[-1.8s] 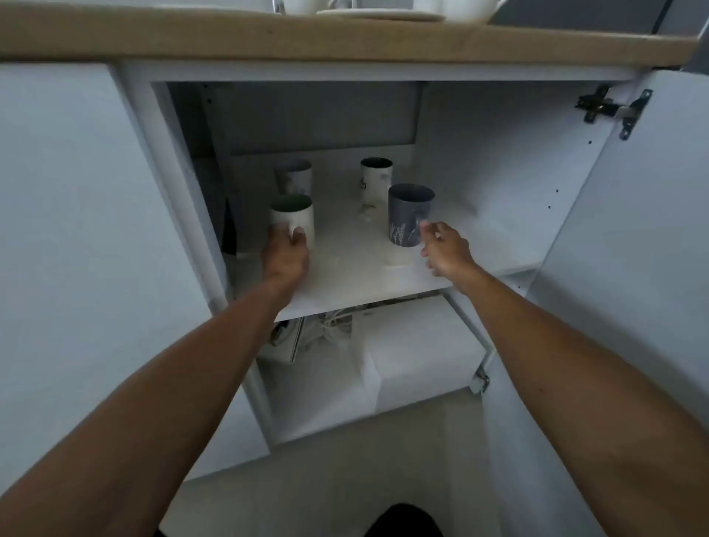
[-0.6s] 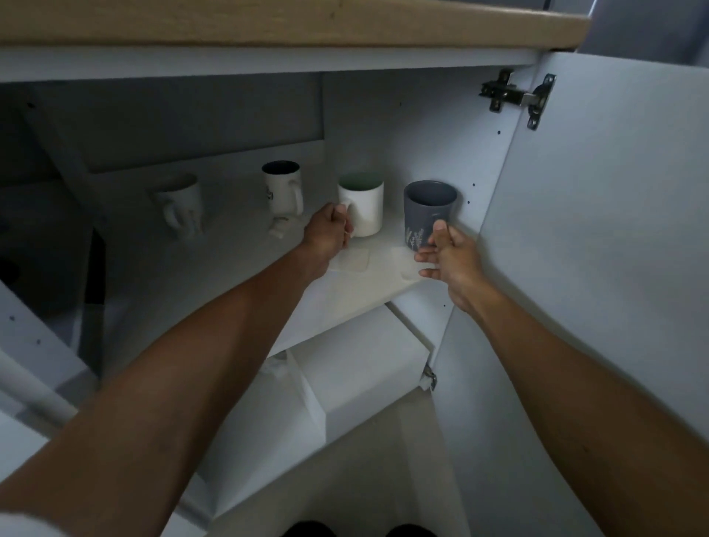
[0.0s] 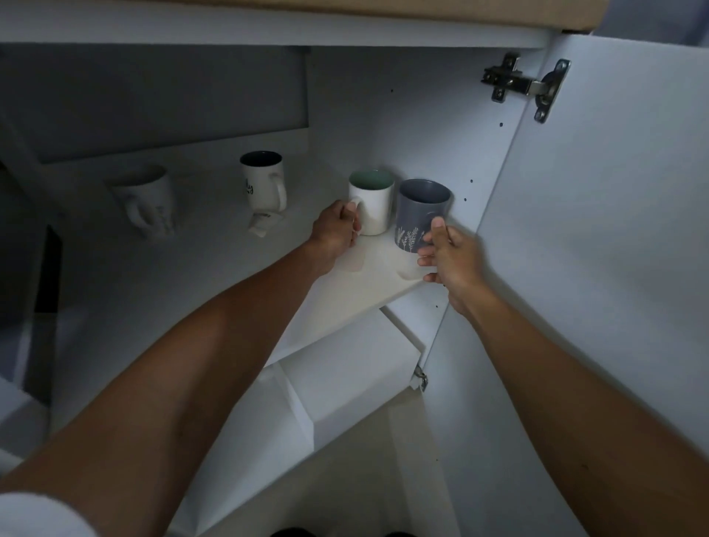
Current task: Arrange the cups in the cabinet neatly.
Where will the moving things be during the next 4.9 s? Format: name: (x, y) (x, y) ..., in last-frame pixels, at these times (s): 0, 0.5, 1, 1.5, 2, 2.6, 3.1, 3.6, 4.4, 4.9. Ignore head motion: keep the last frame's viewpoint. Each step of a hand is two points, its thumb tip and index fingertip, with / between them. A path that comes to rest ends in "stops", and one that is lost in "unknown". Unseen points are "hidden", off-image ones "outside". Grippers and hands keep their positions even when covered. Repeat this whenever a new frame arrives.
white mug with black interior: (263, 180) (263, 180) (263, 180) (263, 180) (263, 180) (329, 170) (348, 173) (353, 169) (349, 175) (349, 175)
tapered white mug with print: (144, 200) (144, 200) (144, 200) (144, 200) (146, 195) (250, 170) (299, 167) (314, 162) stops
left hand: (350, 204)/(357, 219) (345, 203)/(354, 216) (261, 220)/(238, 199) (159, 219)/(116, 200) (138, 203)/(142, 214) (233, 173)/(239, 186) (285, 169)/(288, 180) (301, 179)/(306, 170) (272, 261)/(248, 223) (303, 313)/(273, 263)
right hand: (438, 217)/(426, 240) (428, 225)/(428, 243) (344, 225)/(373, 196) (269, 188)/(288, 187) (277, 186)/(274, 201) (319, 203)/(316, 198) (332, 200)/(330, 194) (324, 197)/(349, 184) (298, 250)/(335, 221) (327, 308)/(370, 260)

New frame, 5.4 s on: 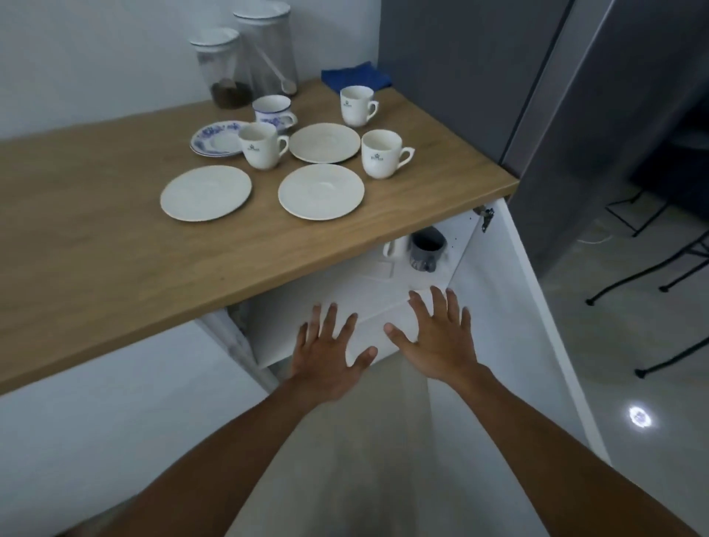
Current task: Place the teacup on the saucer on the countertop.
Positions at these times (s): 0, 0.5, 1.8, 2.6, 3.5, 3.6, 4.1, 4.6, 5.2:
white teacup with logo: (381, 154) (381, 154) (357, 141) (332, 167) stops
white teacup with logo: (260, 145) (260, 145) (260, 145) (260, 145) (260, 142) (259, 139) (242, 130) (195, 169) (190, 159)
left hand: (373, 348)/(353, 310) (356, 264)/(327, 232) (296, 183)/(291, 185) (295, 182)/(291, 186) (180, 180)/(167, 173) (170, 187)/(159, 184) (163, 189)/(162, 195) (163, 189)/(160, 196) (157, 181)/(155, 190)
right hand: (390, 325)/(413, 290) (403, 237)/(424, 211) (382, 133)/(375, 142) (354, 158)/(354, 168) (282, 132)/(285, 143) (276, 131)/(280, 143) (261, 128)/(271, 134) (216, 163)/(226, 169) (206, 144)/(223, 149)

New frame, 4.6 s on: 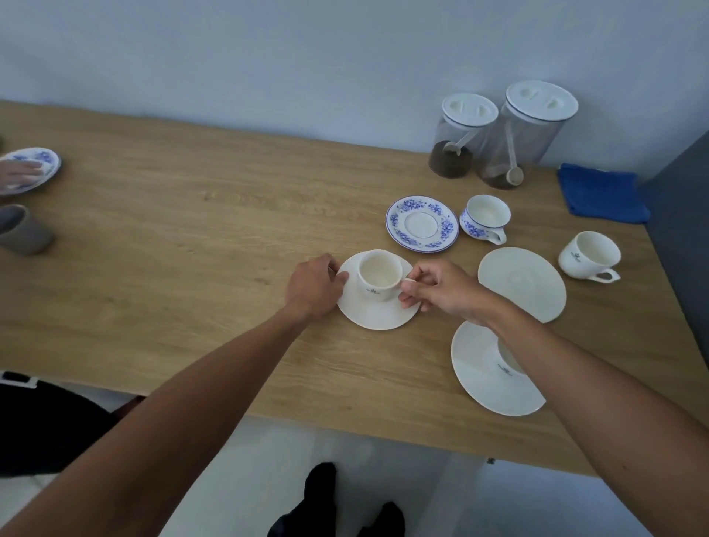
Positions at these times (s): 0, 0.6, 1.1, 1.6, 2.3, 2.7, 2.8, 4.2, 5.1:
white teacup with logo: (589, 256) (589, 256) (589, 256) (589, 256) (589, 256) (589, 256) (589, 256) (594, 254) (547, 264)
blue floral teacup: (485, 218) (485, 218) (485, 218) (488, 207) (426, 214) stops
left hand: (343, 271)/(338, 272) (342, 261)/(337, 265) (395, 220)/(388, 221) (393, 221)/(387, 225) (393, 219)/(386, 223) (393, 219)/(387, 223) (392, 217)/(385, 221) (490, 268)/(473, 274) (496, 264)/(489, 270)
right hand: (402, 285)/(407, 291) (404, 275)/(415, 272) (506, 231)/(505, 241) (505, 221)/(496, 229) (448, 228)/(440, 233) (445, 226)/(444, 230) (447, 222)/(449, 227) (627, 271)/(611, 270) (580, 285)/(569, 289)

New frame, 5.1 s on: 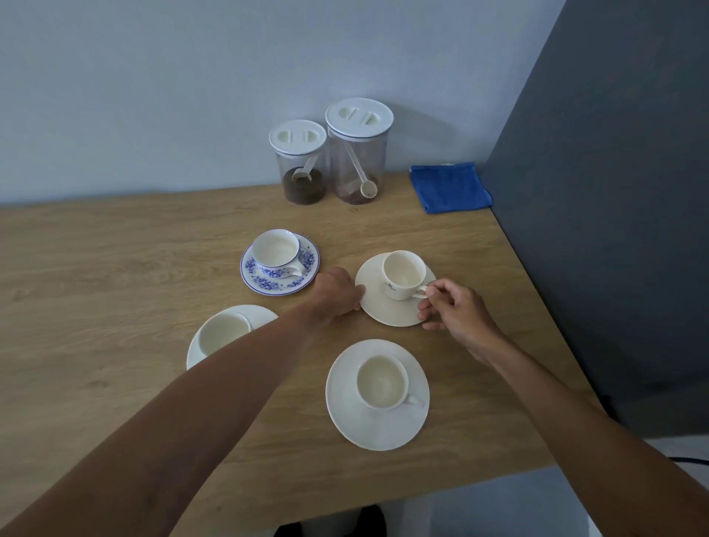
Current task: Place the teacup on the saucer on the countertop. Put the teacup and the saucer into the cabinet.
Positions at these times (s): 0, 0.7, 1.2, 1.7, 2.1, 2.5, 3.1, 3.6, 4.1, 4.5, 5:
white teacup with logo: (382, 383) (382, 383) (382, 383) (387, 380) (360, 425) outside outside (375, 479) (379, 402) (370, 355) (372, 322)
plain white saucer: (378, 395) (378, 395) (378, 395) (380, 398) (355, 449) outside outside (371, 492) (375, 414) (367, 367) (369, 335)
left hand: (359, 287)/(355, 294) (352, 328)/(342, 332) (346, 394)/(338, 359) (349, 402)/(341, 351) (317, 464)/(302, 391) outside/(263, 514) outside (351, 488)/(348, 446) (361, 414)/(355, 382) (357, 368)/(351, 342) (358, 330)/(351, 311)
right hand: (430, 290)/(423, 296) (431, 326)/(432, 330) (408, 399)/(417, 368) (407, 406)/(421, 360) (387, 446)/(404, 387) outside/(390, 531) outside (390, 488)/(397, 465) (390, 411)/(402, 394) (380, 368)/(399, 349) (379, 336)/(392, 327)

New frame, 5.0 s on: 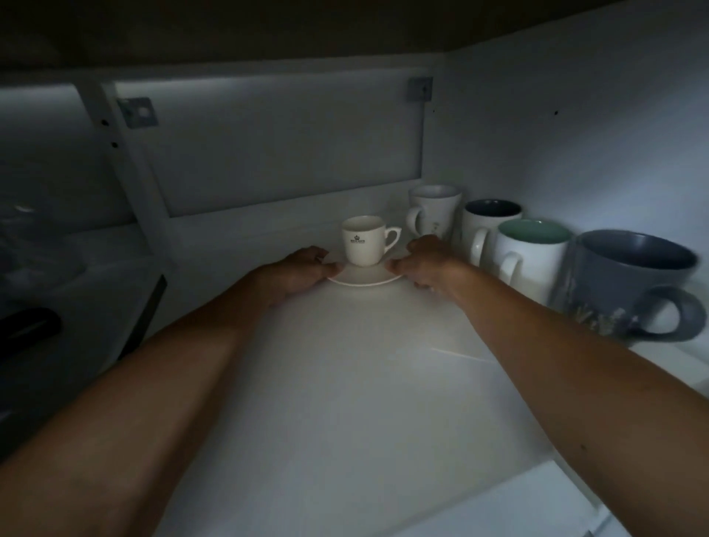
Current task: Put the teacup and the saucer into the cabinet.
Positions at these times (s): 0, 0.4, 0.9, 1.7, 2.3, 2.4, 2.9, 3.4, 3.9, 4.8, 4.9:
left hand: (343, 263)/(328, 251) (340, 257)/(326, 248) (341, 257)/(325, 247) (342, 368)/(304, 320) unknown
right hand: (381, 263)/(402, 259) (379, 254)/(398, 261) (378, 253)/(404, 260) (389, 322)/(411, 280) unknown

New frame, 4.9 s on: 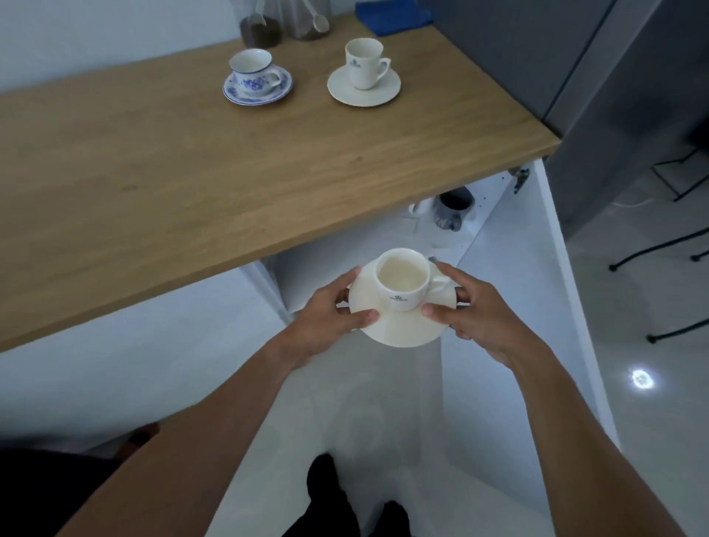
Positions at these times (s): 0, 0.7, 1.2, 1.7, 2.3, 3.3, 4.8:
white teacup with logo: (402, 279) (358, 255) (335, 225) (317, 202) (302, 188) (306, 214) hidden
plain white saucer: (402, 303) (359, 269) (338, 239) (321, 215) (307, 201) (307, 223) hidden
left hand: (379, 319)/(364, 273) (346, 272)/(334, 253) (331, 244)/(311, 227) (305, 216)/(292, 203) (292, 201)/(279, 190) (324, 252)/(307, 232) (359, 101)/(342, 71)
right hand: (424, 310)/(438, 263) (371, 270)/(371, 252) (347, 237)/(353, 219) (326, 212)/(335, 190) (312, 198)/(321, 183) (338, 253)/(342, 224) (405, 110)/(421, 82)

